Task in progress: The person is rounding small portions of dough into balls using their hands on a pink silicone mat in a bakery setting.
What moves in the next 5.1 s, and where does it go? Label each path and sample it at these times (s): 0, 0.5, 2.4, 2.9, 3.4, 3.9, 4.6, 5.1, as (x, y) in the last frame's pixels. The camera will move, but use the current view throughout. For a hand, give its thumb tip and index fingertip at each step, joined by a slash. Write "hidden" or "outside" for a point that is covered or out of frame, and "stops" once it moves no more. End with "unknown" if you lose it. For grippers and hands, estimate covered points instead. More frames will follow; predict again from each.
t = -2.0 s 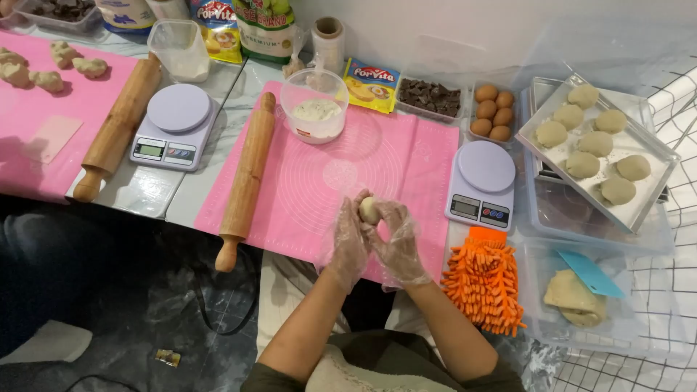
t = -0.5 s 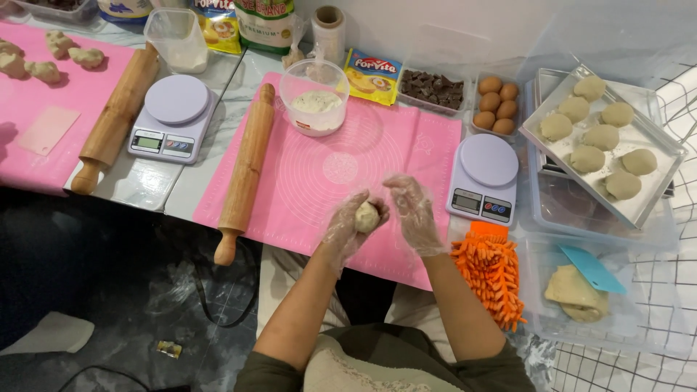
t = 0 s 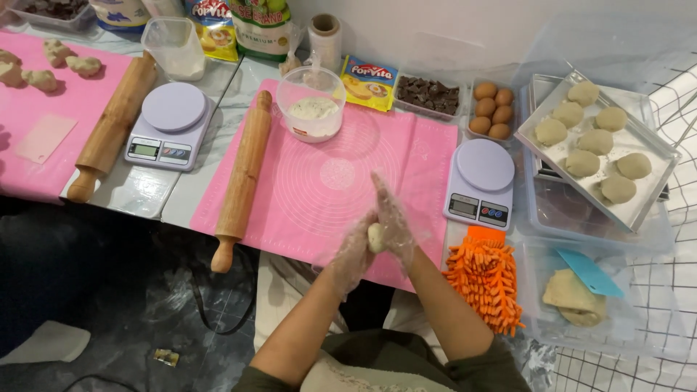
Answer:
small dough ball: (376, 236) hidden (344, 230) (345, 215) (346, 202) (347, 192) (347, 196) (357, 180)
left hand: (371, 208)/(387, 200) (389, 223)/(379, 205) (336, 213)/(354, 191) (370, 205)/(353, 182) (277, 182)/(287, 184) (274, 199)/(279, 174) (258, 201)/(263, 176) (259, 188)/(270, 175)
right hand: (372, 199)/(359, 176) (356, 219)/(363, 183) (352, 233)/(361, 190) (388, 210)/(392, 186) (305, 197)/(313, 165) (307, 193)/(319, 161) (352, 168)/(353, 153) (353, 187)/(353, 176)

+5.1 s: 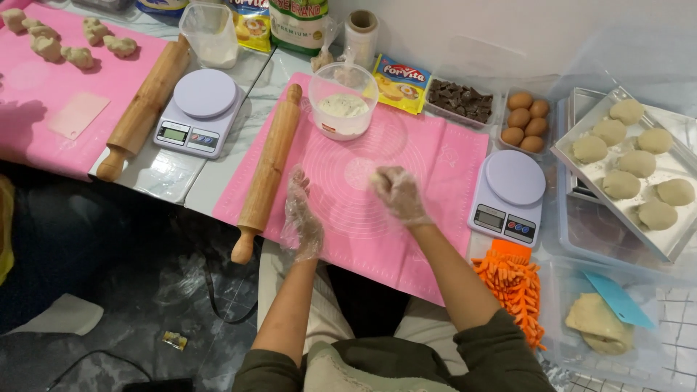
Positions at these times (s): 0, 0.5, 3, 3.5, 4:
small dough ball: (379, 181) hidden (376, 197) stops
left hand: (284, 182)/(294, 169) (293, 167)/(298, 165) (350, 194)/(347, 173) (371, 206)/(370, 195) (350, 189)/(352, 185)
right hand: (375, 188)/(375, 177) (383, 177)/(386, 170) (397, 167)/(394, 159) (380, 202)/(383, 197) (373, 201)/(379, 190)

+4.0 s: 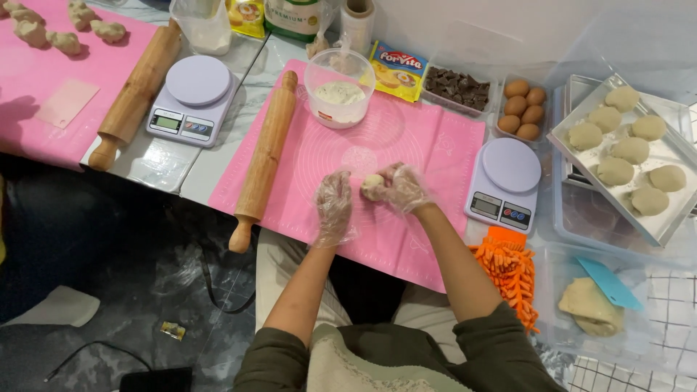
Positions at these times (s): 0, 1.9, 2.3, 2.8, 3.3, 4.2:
left hand: (349, 179)/(351, 175) (327, 182)/(329, 158) (324, 185)/(331, 160) (328, 182)/(330, 157) (379, 205)/(363, 174) (377, 199)/(357, 168)
right hand: (372, 191)/(378, 180) (351, 204)/(365, 177) (373, 184)/(381, 166) (383, 171)/(385, 156) (400, 177)/(399, 161) (373, 175)/(366, 162)

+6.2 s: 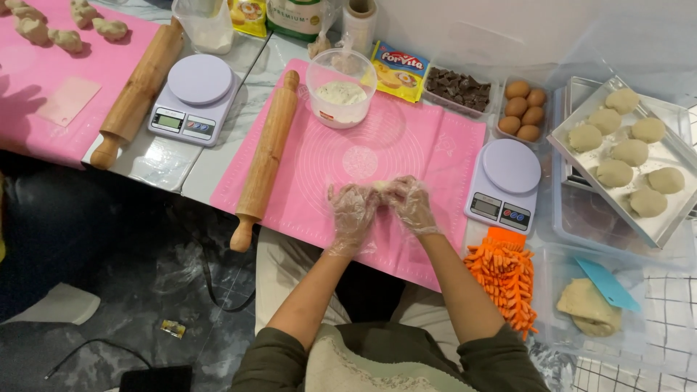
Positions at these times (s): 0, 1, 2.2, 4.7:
left hand: (378, 197)/(370, 195) (359, 196)/(362, 189) (366, 200)/(364, 190) (335, 187)/(343, 165)
right hand: (386, 197)/(386, 188) (367, 208)/(377, 186) (380, 197)/(381, 185) (405, 173)/(398, 159)

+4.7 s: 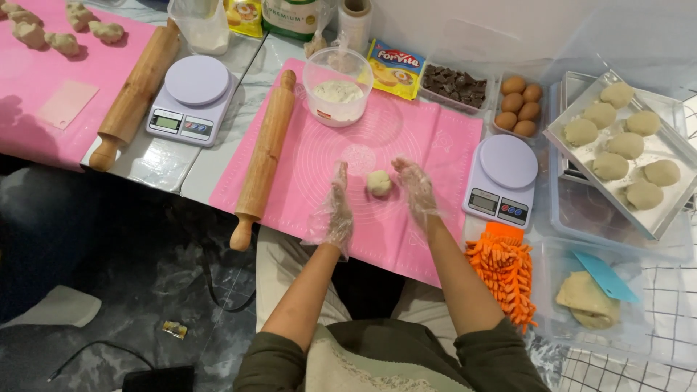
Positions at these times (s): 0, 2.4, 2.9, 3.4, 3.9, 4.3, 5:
left hand: (334, 186)/(341, 164) (381, 193)/(379, 168) (363, 184)/(373, 162) (337, 171)/(343, 149) (305, 182)/(309, 154) (299, 182)/(301, 153) (322, 172)/(303, 157)
right hand: (403, 171)/(396, 158) (415, 165)/(387, 159) (398, 188)/(386, 175) (415, 178)/(411, 164) (362, 187)/(361, 172) (352, 146)/(366, 131) (385, 167)/(380, 161)

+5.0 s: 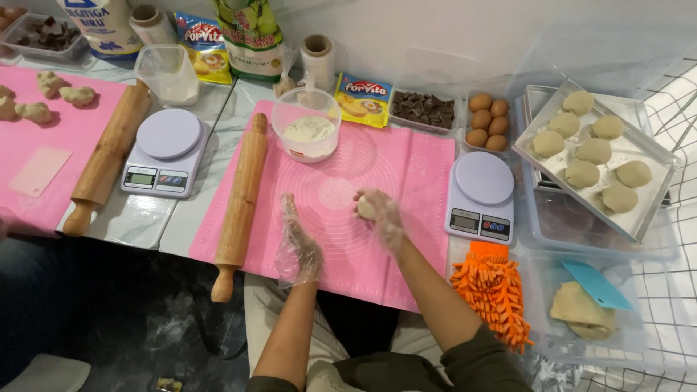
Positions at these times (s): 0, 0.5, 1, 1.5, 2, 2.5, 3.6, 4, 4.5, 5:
small dough ball: (367, 207) (382, 204) (380, 193) (379, 183) (378, 186) (377, 190) (370, 181) (387, 179) (401, 191) hidden
left hand: (300, 213)/(280, 201) (316, 220)/(300, 197) (365, 178)/(357, 163) (366, 172)/(364, 160) (368, 170)/(369, 161) (367, 170)/(371, 163) (355, 181)/(368, 173) (350, 175)/(373, 159) (381, 188)/(391, 174) (356, 182)/(371, 167)
right hand: (365, 198)/(359, 193) (384, 189)/(379, 193) (380, 192)/(379, 181) (370, 182)/(371, 172) (384, 179)/(383, 170) (383, 173)/(376, 166) (366, 184)/(373, 164) (419, 172)/(413, 156) (424, 171)/(408, 158) (412, 179)/(403, 166)

